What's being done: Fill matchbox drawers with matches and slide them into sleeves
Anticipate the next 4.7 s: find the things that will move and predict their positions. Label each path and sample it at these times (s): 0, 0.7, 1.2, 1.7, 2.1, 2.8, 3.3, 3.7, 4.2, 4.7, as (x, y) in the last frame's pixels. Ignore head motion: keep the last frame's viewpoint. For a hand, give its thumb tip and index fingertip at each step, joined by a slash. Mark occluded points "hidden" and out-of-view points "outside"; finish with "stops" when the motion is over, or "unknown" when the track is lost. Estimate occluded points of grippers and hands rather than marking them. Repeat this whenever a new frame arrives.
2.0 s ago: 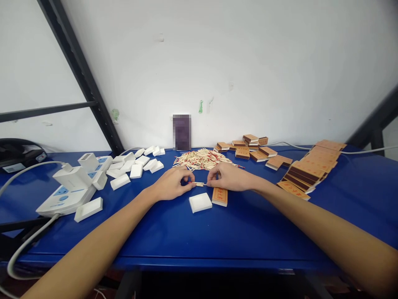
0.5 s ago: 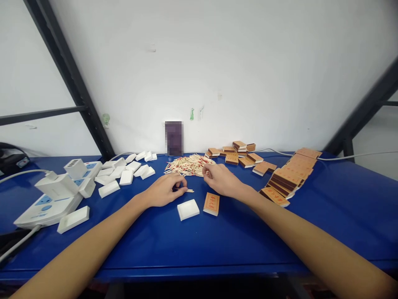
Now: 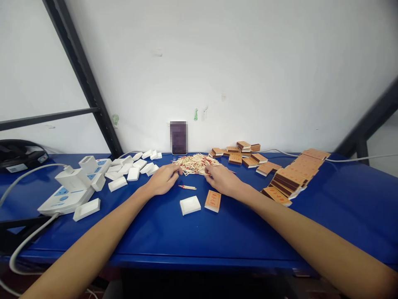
left hand: (176, 173)/(181, 176) (185, 190)/(184, 188) (186, 182)/(187, 185) (190, 189)/(185, 188) (184, 185)/(185, 188) (185, 189)/(184, 189) (185, 189)/(184, 190) (187, 188)/(186, 189) (186, 194)/(189, 193) (183, 187)/(186, 186)
right hand: (207, 176)/(206, 174) (206, 175)/(207, 176) (198, 184)/(199, 185) (197, 186)/(199, 187) (195, 187)/(197, 188) (196, 189)/(197, 190) (196, 189)/(197, 191) (196, 188)/(197, 191) (195, 189)/(196, 191) (201, 182)/(198, 180)

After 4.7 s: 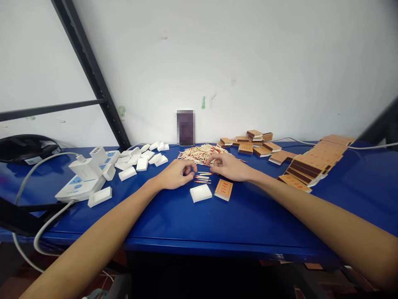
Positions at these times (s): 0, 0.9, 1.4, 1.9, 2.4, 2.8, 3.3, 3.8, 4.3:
left hand: (193, 175)/(196, 175) (193, 172)/(199, 164) (195, 174)/(203, 171) (194, 172)/(200, 169) (196, 172)/(201, 171) (200, 178)/(203, 179) stops
right hand: (211, 170)/(207, 169) (208, 174)/(208, 175) (206, 172)/(207, 173) (208, 173)/(211, 175) (211, 168)/(208, 172) (212, 173)/(208, 175) (210, 176)/(210, 176) (209, 175)/(207, 178) (215, 168)/(217, 175)

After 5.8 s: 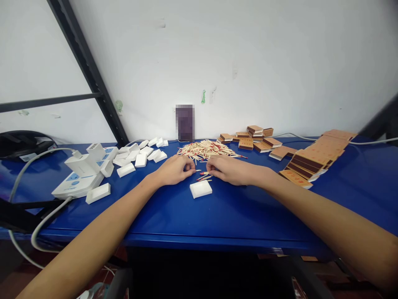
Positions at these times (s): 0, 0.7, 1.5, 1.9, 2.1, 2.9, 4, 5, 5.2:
white matchbox drawer: (201, 189) (201, 189) (201, 189) (201, 189) (201, 189) (201, 189) (200, 182) stops
small bunch of red-tipped matches: (204, 175) (202, 177) (200, 173) (199, 171) (200, 171) (199, 171) (201, 181) (199, 183) (198, 182)
left hand: (193, 171)/(193, 173) (198, 172)/(196, 174) (200, 176)/(198, 175) (195, 174)/(195, 174) (195, 174)/(194, 175) (196, 176)/(192, 178) (200, 190)/(200, 183) (199, 188)/(198, 183) (197, 188)/(196, 183)
right hand: (210, 171)/(211, 174) (207, 174)/(205, 177) (201, 173)/(203, 175) (199, 173)/(201, 174) (200, 173)/(201, 175) (202, 175)/(205, 177) (213, 174)/(210, 176) (203, 179)/(209, 183) (201, 186)/(205, 185)

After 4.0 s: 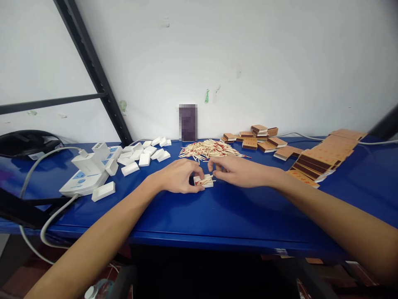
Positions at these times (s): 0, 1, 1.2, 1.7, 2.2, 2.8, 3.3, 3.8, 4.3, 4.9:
left hand: (203, 189)/(203, 182) (202, 187)/(201, 182) (201, 187)/(200, 182) (200, 187)/(196, 183) (201, 187)/(200, 184) (193, 164)/(196, 165) (198, 165)/(202, 155) (196, 166)/(200, 165) (194, 167)/(199, 171) (194, 165)/(199, 166)
right hand: (217, 173)/(213, 175) (207, 178)/(212, 183) (204, 185)/(209, 185) (206, 179)/(207, 182) (207, 186)/(206, 181) (207, 170)/(206, 170) (214, 164)/(207, 160) (216, 164)/(211, 168) (212, 168)/(205, 168) (214, 167)/(205, 165)

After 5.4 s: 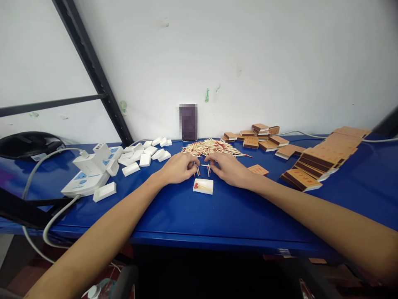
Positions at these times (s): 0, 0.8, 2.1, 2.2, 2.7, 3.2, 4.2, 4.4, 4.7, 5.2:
small bunch of red-tipped matches: (208, 171) (209, 171) (200, 171) (200, 171) (200, 170) (201, 171) (197, 172) stops
left hand: (195, 167)/(199, 169) (195, 167)/(202, 167) (192, 167)/(197, 171) (192, 167)/(198, 171) (196, 171)/(196, 171) (191, 172)/(197, 171) (194, 167)/(195, 170) (191, 167)/(195, 169) (187, 164)/(192, 165) (196, 164)/(200, 167)
right hand: (212, 165)/(205, 163) (215, 164)/(207, 167) (204, 167)/(211, 172) (203, 168)/(210, 171) (205, 168)/(208, 169) (207, 168)/(202, 171) (200, 173)/(198, 173) (199, 171)/(198, 172) (201, 171)/(198, 174) (201, 173)/(197, 175)

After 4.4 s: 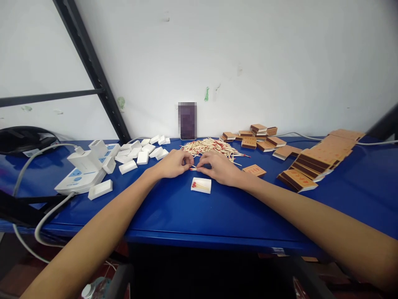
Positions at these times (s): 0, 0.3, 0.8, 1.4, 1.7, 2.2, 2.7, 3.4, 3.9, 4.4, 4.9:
left hand: (189, 166)/(193, 168) (186, 162)/(191, 163) (194, 163)/(199, 165) (184, 163)/(196, 163) (185, 163)/(193, 162) (184, 158)/(188, 158) (188, 163)/(192, 165) (188, 163)/(194, 164) (191, 163)/(190, 165) (189, 158)/(188, 159) (188, 160)/(190, 161)

